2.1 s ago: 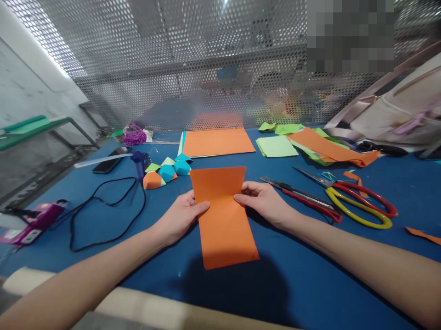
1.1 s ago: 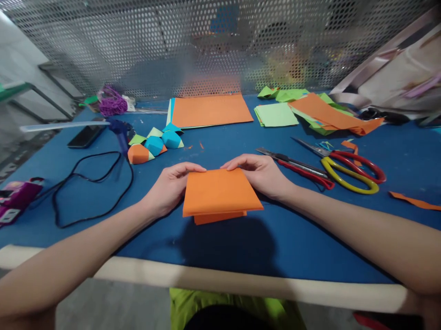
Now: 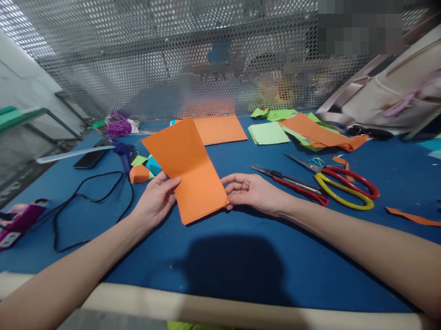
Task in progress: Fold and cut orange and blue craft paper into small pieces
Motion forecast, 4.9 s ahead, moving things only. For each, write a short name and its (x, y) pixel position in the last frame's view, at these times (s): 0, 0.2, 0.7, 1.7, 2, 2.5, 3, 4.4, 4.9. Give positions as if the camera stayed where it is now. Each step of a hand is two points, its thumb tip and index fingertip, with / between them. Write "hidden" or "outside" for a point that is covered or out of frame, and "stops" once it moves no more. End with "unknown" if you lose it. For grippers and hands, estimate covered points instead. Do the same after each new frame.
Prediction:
folded orange craft paper: (192, 172) (194, 173) (190, 173) (183, 161) (182, 159) (182, 157) (200, 182) (215, 206) (219, 217)
left hand: (183, 179)/(182, 166) (183, 178)/(183, 165) (183, 179)/(181, 162) (181, 173)/(177, 164) (182, 173)/(178, 165) (180, 174)/(180, 165) (195, 186)/(191, 173) (206, 197)/(206, 185) (204, 202)/(199, 193)
right hand: (225, 203)/(218, 187) (224, 199)/(221, 184) (226, 200)/(222, 202) (215, 196)/(226, 201) (218, 198)/(227, 199) (225, 196)/(228, 196) (228, 171)/(231, 176) (223, 194)/(218, 192) (227, 197)/(219, 194)

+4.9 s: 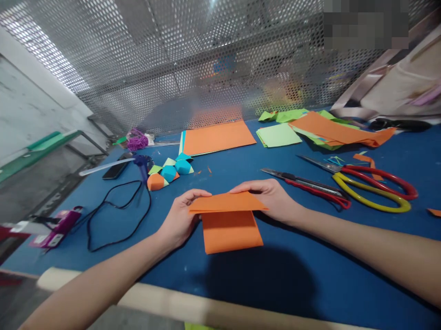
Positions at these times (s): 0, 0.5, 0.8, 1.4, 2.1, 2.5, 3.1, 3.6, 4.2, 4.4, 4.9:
folded orange craft paper: (229, 220) (228, 220) (232, 222) (225, 217) (225, 221) (222, 207) (214, 199) (220, 195) (224, 184) (227, 173) (225, 177)
left hand: (214, 206)/(210, 198) (212, 199)/(209, 196) (203, 197)/(208, 193) (217, 202)/(210, 189) (220, 203)/(211, 190) (211, 195)/(203, 186) (206, 191)/(205, 184) (213, 199)/(210, 194) (213, 194)/(211, 187) (207, 189)/(211, 192) (210, 192)/(216, 198)
right hand: (236, 200)/(229, 198) (240, 196)/(230, 199) (240, 197)/(231, 201) (241, 194)/(229, 197) (242, 197)/(227, 199) (237, 185)/(227, 183) (225, 204)/(219, 192) (233, 203)/(226, 200) (232, 195)/(231, 195) (231, 187)/(235, 189) (228, 195)/(233, 196)

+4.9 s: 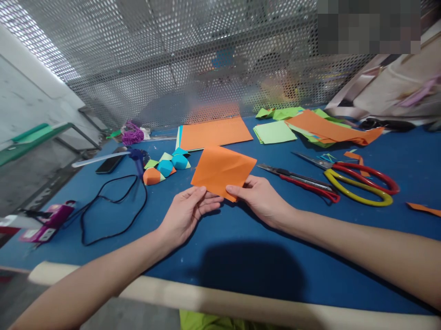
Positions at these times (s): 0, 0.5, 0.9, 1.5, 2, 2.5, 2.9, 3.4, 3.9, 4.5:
folded orange craft paper: (222, 171) (220, 171) (215, 169) (216, 170) (210, 171) (211, 175) (221, 187) (234, 221) (249, 195) (263, 204)
left hand: (207, 186)/(213, 191) (206, 188)/(209, 193) (203, 184)/(206, 188) (207, 185)/(208, 189) (201, 182)/(197, 186) (201, 182)/(194, 189) (212, 190)/(203, 198) (221, 210)/(211, 215) (233, 211)/(243, 211) (261, 225)/(260, 215)
right hand: (225, 189)/(229, 190) (223, 190)/(225, 188) (221, 191)/(227, 200) (220, 193)/(223, 201) (217, 196)/(220, 198) (230, 169)/(231, 172) (229, 174)/(232, 169) (237, 175)/(238, 180) (281, 207)/(271, 208) (279, 225)/(279, 224)

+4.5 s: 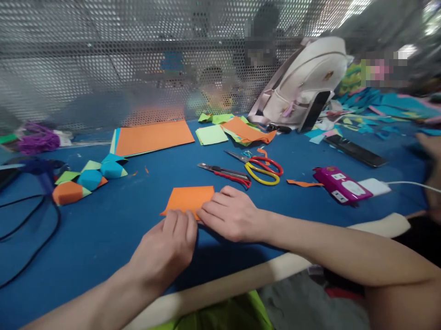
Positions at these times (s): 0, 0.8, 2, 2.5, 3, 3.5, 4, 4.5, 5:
folded orange craft paper: (189, 202) (203, 196) (196, 195) (210, 217) (210, 218) (210, 219) (215, 220) (211, 231) (216, 218)
right hand: (201, 218)/(205, 217) (218, 205)/(217, 211) (218, 195)/(213, 201) (213, 194)/(213, 201) (210, 198)/(207, 202) (216, 194)/(208, 196) (220, 192)/(211, 189) (221, 235)/(206, 238) (236, 320)/(195, 262)

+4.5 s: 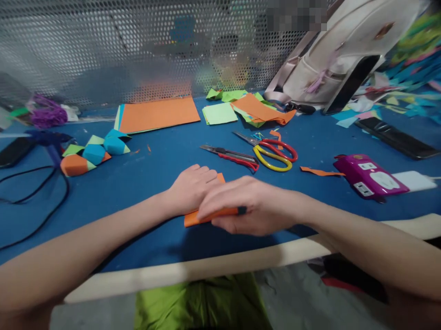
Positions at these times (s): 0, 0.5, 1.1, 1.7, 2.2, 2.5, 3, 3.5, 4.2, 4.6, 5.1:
folded orange craft paper: (207, 211) (214, 199) (213, 207) (207, 209) (214, 209) (216, 204) (213, 196) (204, 194) (205, 197) stops
left hand: (220, 187)/(212, 189) (219, 187)/(213, 189) (219, 186)/(211, 189) (218, 189)/(211, 190) (218, 189)/(213, 190) (219, 188)/(211, 190) (204, 200)/(205, 201) (197, 274)/(211, 211) (198, 282)/(215, 224) (183, 283)/(204, 225) (168, 283)/(193, 227)
right hand: (214, 216)/(197, 218) (224, 295)/(189, 239) (232, 328)/(190, 250) (245, 278)/(213, 227) (239, 284)/(219, 245) (220, 310)/(187, 244) (224, 317)/(188, 245) (224, 325)/(180, 254) (242, 285)/(215, 221) (241, 274)/(222, 222) (238, 272)/(225, 219)

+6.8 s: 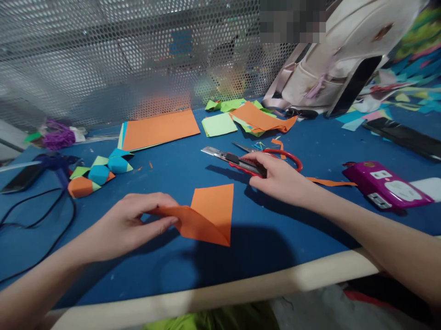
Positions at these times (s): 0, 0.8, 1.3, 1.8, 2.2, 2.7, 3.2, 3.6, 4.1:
folded orange craft paper: (205, 216) (212, 207) (206, 187) (209, 188) (211, 188) stops
red and black utility knife: (236, 161) (236, 160) (236, 163) (229, 167) (257, 166) (275, 195) (270, 193) (268, 193) (265, 190)
left hand: (174, 217)/(179, 219) (207, 196)/(212, 180) (196, 178)/(191, 177) (202, 178)/(207, 174) (207, 188)/(208, 185) (212, 206)/(214, 190) (212, 205)/(214, 189) (215, 202)/(210, 174) (215, 206)/(211, 167)
right hand: (251, 179)/(241, 167) (230, 190)/(235, 175) (227, 188)/(232, 175) (225, 191)/(230, 180) (263, 182)/(260, 172) (287, 200)/(274, 196) (283, 198)/(270, 193) (280, 196)/(266, 192) (281, 192)/(270, 190)

